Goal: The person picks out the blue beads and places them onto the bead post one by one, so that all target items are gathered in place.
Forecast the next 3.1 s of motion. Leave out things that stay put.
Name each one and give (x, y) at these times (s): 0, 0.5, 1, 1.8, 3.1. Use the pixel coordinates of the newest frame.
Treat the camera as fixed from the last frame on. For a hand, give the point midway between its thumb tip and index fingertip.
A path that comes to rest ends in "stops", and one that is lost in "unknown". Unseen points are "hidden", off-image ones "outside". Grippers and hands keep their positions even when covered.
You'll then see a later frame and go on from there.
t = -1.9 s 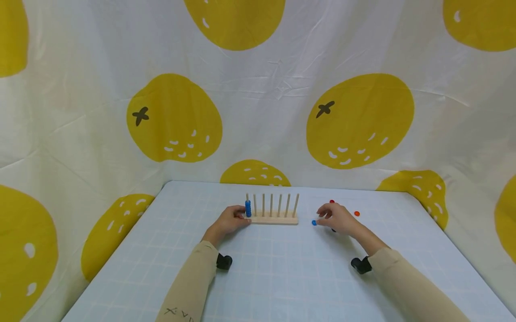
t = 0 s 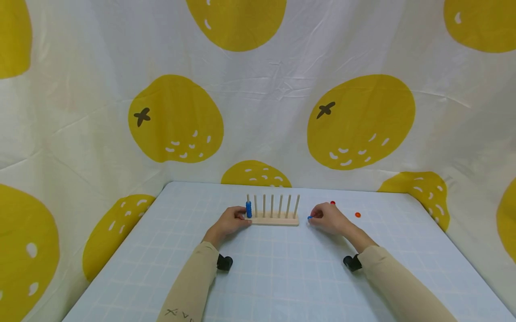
blue ring bead: (310, 217) (302, 209) (290, 202) (264, 194) hidden
right hand: (310, 221) (302, 212) (289, 207) (262, 198) unknown

